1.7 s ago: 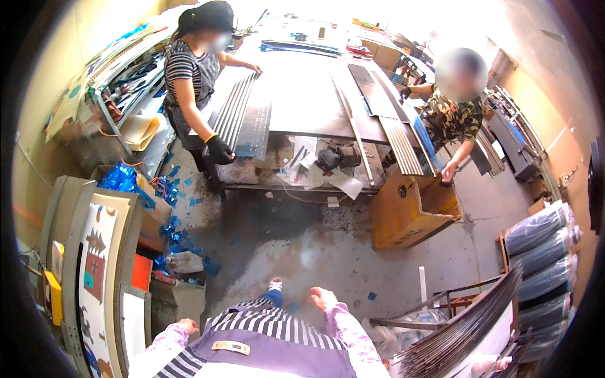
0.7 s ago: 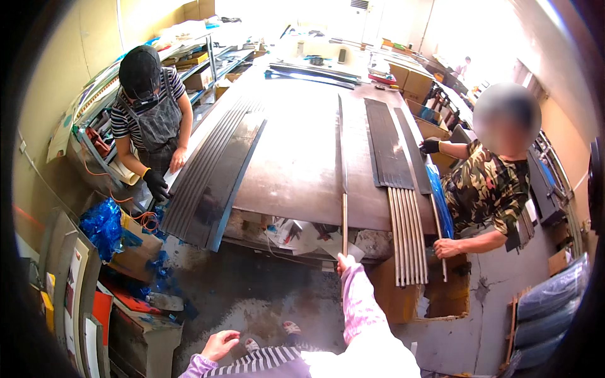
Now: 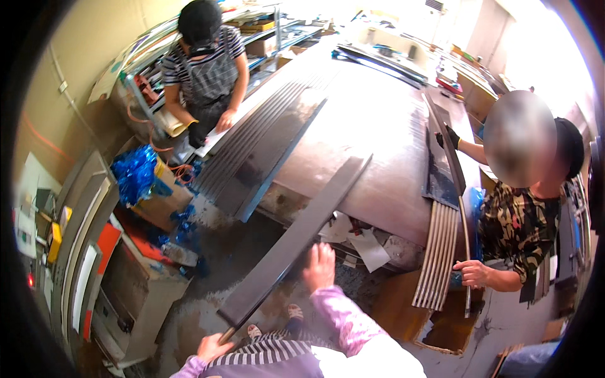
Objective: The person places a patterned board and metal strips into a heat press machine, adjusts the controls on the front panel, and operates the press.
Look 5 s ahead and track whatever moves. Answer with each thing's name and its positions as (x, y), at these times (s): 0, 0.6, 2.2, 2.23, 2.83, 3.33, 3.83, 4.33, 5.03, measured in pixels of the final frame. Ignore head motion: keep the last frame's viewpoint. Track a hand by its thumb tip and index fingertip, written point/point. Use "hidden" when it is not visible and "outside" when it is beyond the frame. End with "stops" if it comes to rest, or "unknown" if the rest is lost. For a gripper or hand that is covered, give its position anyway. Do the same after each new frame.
metal rod with black sheet: (288, 248) (162, 371) (85, 296) (85, 292) (95, 269) (91, 273) stops
metal rod wrapped in black: hidden hidden (62, 283) (62, 283) (62, 283) (65, 297) (71, 310) (71, 310) (83, 295)
left hand: (233, 343)/(224, 342) outside unknown
right hand: (305, 271)/(312, 250) (203, 320)/(177, 311) (69, 277)/(67, 276) (70, 276)/(67, 274) (77, 260)/(76, 257) (62, 278)/(57, 272) unknown

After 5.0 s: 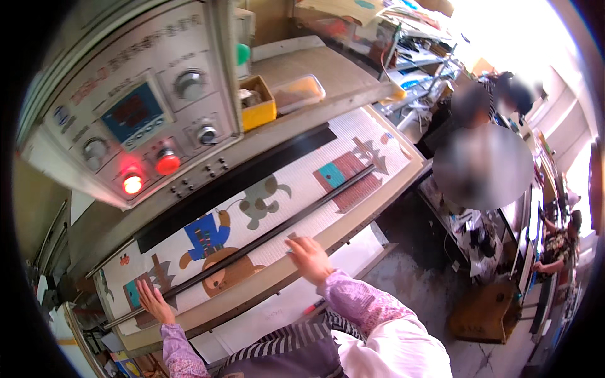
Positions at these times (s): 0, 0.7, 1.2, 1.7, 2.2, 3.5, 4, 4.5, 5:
metal rod wrapped in black: (241, 252) (244, 237) (253, 228) (255, 230) (248, 241) (200, 280) (229, 270) (355, 284) (461, 257)
left hand: (153, 289)/(142, 280) (154, 271)/(146, 263) (153, 273)/(145, 265) (153, 277)/(146, 268) (156, 275)/(148, 267) (176, 290)/(162, 281) (138, 330)/(135, 320) (218, 359)/(212, 346) (390, 317)/(387, 307)
right hand: (291, 254)/(288, 242) (353, 224)/(355, 214) (342, 144)/(349, 134) (336, 151)/(348, 137) (354, 193)/(359, 184) (287, 291)/(275, 278) (234, 280)/(235, 276) (306, 311)/(305, 316) (430, 278)/(426, 279)

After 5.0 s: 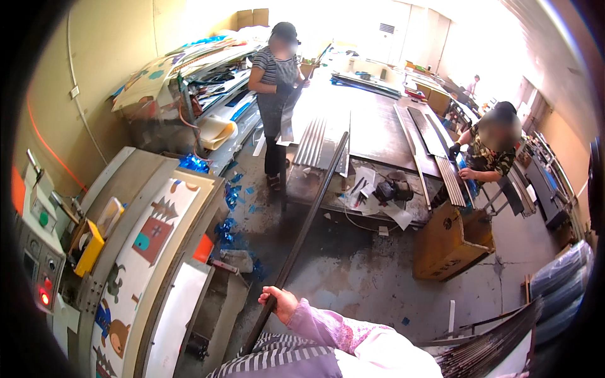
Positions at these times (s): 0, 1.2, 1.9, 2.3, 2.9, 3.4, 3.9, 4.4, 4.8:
metal rod wrapped in black: (296, 248) (353, 159) (361, 152) stops
metal rod with black sheet: (413, 151) (413, 151) (404, 151) (377, 157) (357, 220) (293, 325) (197, 345) (146, 344) (140, 348)
left hand: (245, 340)/(242, 332) (337, 236)/(336, 241) (367, 188)/(357, 177) (374, 196)/(367, 196) (329, 325)/(324, 330) outside unknown
right hand: (266, 288)/(265, 291) (356, 180)/(359, 179) (401, 214)/(404, 219) (372, 226)/(364, 223) (370, 206)/(359, 198) (327, 247)/(309, 246) (206, 269)/(186, 265) (135, 308)/(125, 307) (121, 329)/(116, 327)

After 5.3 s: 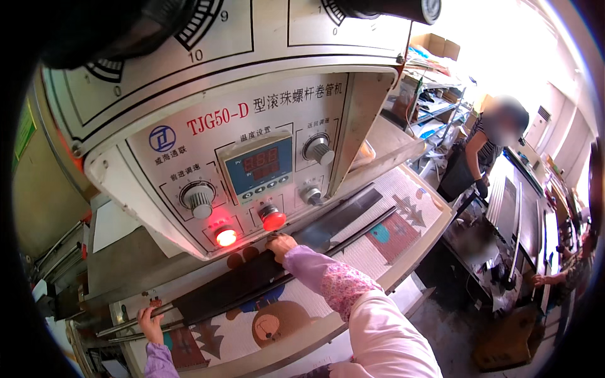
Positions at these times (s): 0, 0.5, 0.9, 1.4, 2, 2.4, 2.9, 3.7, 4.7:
metal rod with black sheet: (265, 288) (265, 288) (305, 306) (289, 315) (259, 331) (243, 337) (287, 339) (463, 332) (499, 278)
metal rod with black sheet: (253, 272) (267, 256) (252, 253) stops
left hand: (159, 316)/(153, 310) (163, 303)/(148, 291) (205, 338)/(191, 325) (219, 339)/(210, 330) (223, 339)/(213, 330) (184, 352)/(172, 341) outside outside (475, 308)/(470, 307)
right hand: (276, 253)/(270, 250) (305, 273)/(298, 256) (322, 288)/(323, 272) (349, 210)/(350, 181) (337, 331)/(326, 318) (331, 347)/(322, 335) (290, 325)/(286, 331) (439, 343)/(435, 347) (495, 278)/(494, 280)

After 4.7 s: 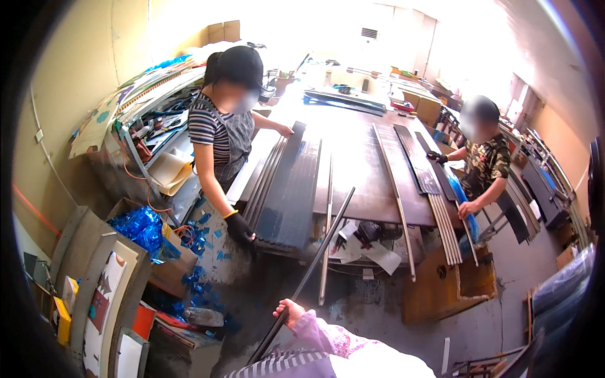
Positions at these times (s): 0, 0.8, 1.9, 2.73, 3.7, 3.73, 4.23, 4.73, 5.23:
metal rod with black sheet: (298, 291) (333, 188) (340, 193) stops
metal rod with black sheet: (95, 356) (95, 356) (95, 356) (95, 356) (95, 356) (95, 356) (95, 356) (103, 372) outside
metal rod with black sheet: (395, 189) (391, 189) (329, 260) outside outside outside (109, 369) (111, 352) (105, 348)
left hand: (251, 360)/(246, 359) (331, 249)/(329, 254) (309, 367)/(298, 370) unknown
right hand: (281, 300)/(282, 304) (389, 251)/(396, 243) (349, 240)/(346, 227) outside unknown

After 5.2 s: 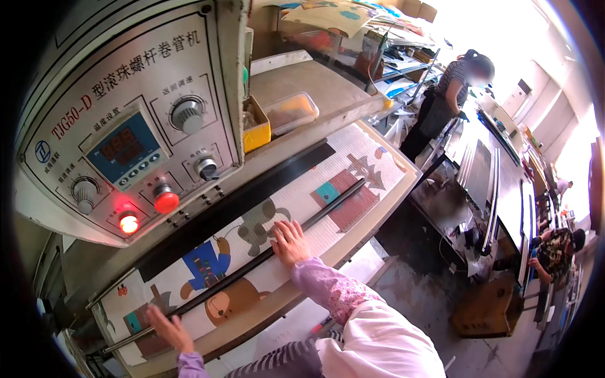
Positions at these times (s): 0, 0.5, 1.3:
metal rod with black sheet: (241, 270) (244, 282) (200, 317)
left hand: (170, 315)/(152, 306) (203, 311)/(192, 301) (205, 308)/(190, 300)
right hand: (274, 241)/(275, 228) (270, 193)/(266, 170) (300, 297)/(287, 282)

